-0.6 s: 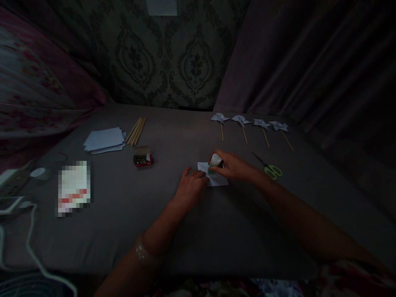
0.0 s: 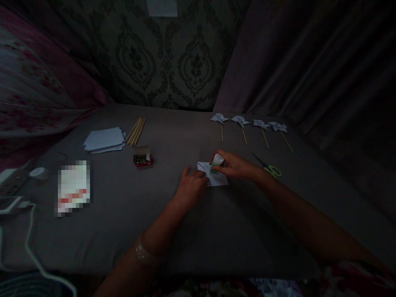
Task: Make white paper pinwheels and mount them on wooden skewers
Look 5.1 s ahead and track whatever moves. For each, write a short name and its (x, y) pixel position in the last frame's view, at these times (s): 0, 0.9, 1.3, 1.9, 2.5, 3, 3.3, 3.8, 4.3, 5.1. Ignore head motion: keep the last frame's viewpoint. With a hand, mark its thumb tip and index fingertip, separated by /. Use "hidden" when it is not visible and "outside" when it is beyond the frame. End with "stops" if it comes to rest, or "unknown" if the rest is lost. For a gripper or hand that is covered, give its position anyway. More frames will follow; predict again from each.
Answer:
green and white glue stick: (217, 163) (217, 163) (216, 162) (216, 159) (164, 195) (168, 186) (163, 167) (157, 145) stops
left hand: (206, 183)/(209, 186) (206, 182)/(209, 183) (206, 182)/(208, 183) (225, 168)/(217, 156) (172, 196)/(167, 194) (174, 190)/(170, 189) unknown
right hand: (213, 168)/(214, 164) (212, 169)/(213, 163) (209, 166)/(216, 160) (227, 149)/(223, 156) (234, 179)/(232, 174) (234, 179)/(231, 175) (234, 180)/(232, 176) (234, 181)/(232, 177) (231, 182)/(229, 177) (216, 180)/(223, 175)

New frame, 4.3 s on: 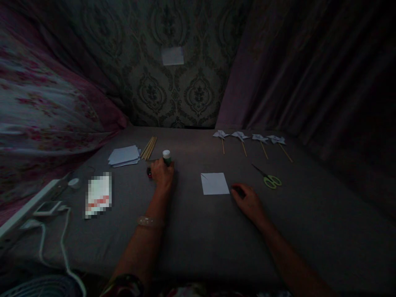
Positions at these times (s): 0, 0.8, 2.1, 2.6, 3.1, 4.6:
green and white glue stick: (167, 158) (167, 157) (193, 158) (163, 155) (166, 156) (169, 159)
white paper square with diagonal slits: (215, 183) (214, 182) (217, 175) (217, 175) (217, 175) (223, 166)
left hand: (171, 162)/(167, 163) (172, 164)/(165, 162) (189, 162)/(190, 161) (167, 158)/(163, 153) (169, 160)/(166, 157) (214, 164)/(214, 167)
right hand: (233, 190)/(231, 187) (219, 189)/(226, 185) (223, 176)/(227, 175) (223, 177)/(227, 175) (223, 176)/(228, 174) (236, 168)/(234, 166)

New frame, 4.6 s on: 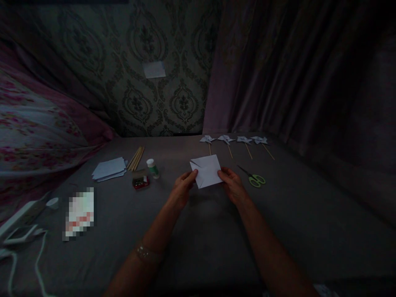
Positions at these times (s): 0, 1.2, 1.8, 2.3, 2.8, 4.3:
white paper square with diagonal slits: (206, 171) (193, 177) (193, 176) (196, 177) (198, 179) (196, 180)
left hand: (197, 170)/(199, 173) (192, 178)/(191, 177) (194, 178)/(193, 177) (197, 179)/(197, 178) (198, 180)/(199, 180) (197, 182)/(197, 182)
right hand: (218, 171)/(218, 170) (202, 192)/(195, 189) (200, 188)/(198, 188) (204, 184)/(203, 185) (204, 184)/(204, 188) (212, 176)/(211, 177)

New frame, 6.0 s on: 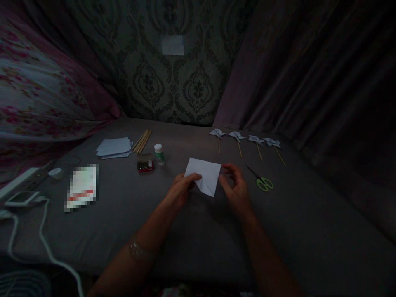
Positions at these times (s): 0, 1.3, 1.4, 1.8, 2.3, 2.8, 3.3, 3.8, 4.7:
right hand: (220, 176)/(219, 170) (214, 180)/(213, 182) (214, 181)/(213, 182) (214, 181)/(214, 183) (214, 182)/(214, 184) (213, 182)/(213, 182) (209, 181)/(209, 176) (209, 181)/(209, 178) (225, 173)/(225, 174)

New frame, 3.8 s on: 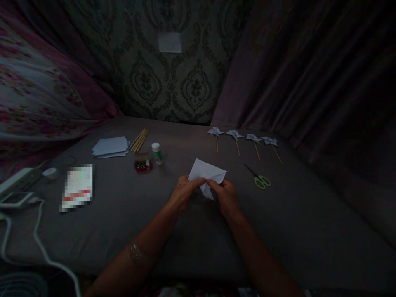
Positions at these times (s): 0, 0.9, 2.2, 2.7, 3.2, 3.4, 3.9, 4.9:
right hand: (207, 180)/(207, 177) (223, 172)/(223, 173) (209, 181)/(205, 180) (209, 180)/(206, 180) (213, 184)/(204, 179) (214, 184)/(204, 179) (214, 186)/(204, 180) (209, 186)/(207, 184)

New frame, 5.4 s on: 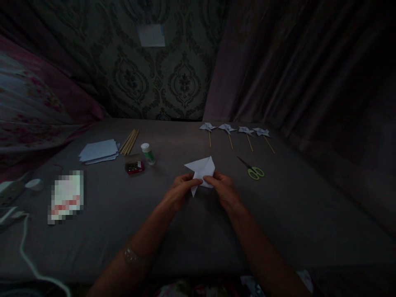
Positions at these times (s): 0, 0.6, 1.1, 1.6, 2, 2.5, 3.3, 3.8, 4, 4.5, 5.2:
white paper square with diagonal slits: (202, 174) (199, 175) (201, 178) (203, 179) (203, 180) (203, 184) (201, 181) (199, 181) (197, 179) stops
left hand: (205, 181)/(203, 178) (201, 179)/(200, 178) (201, 182)/(202, 180) (201, 184)/(202, 182) (201, 185)/(202, 182) (202, 187)/(203, 186) (198, 186)/(200, 187) (197, 185)/(197, 188) (197, 183)/(197, 185) (197, 180)/(198, 179) (198, 181)/(198, 179)
right hand: (204, 177)/(203, 173) (201, 178)/(200, 175) (215, 165)/(215, 168) (212, 168)/(214, 170) (212, 170)/(215, 169) (214, 171)/(214, 172) (212, 173)/(211, 174) (211, 176)/(209, 177) (207, 177)/(205, 177) (202, 180)/(200, 181) (203, 180)/(200, 181)

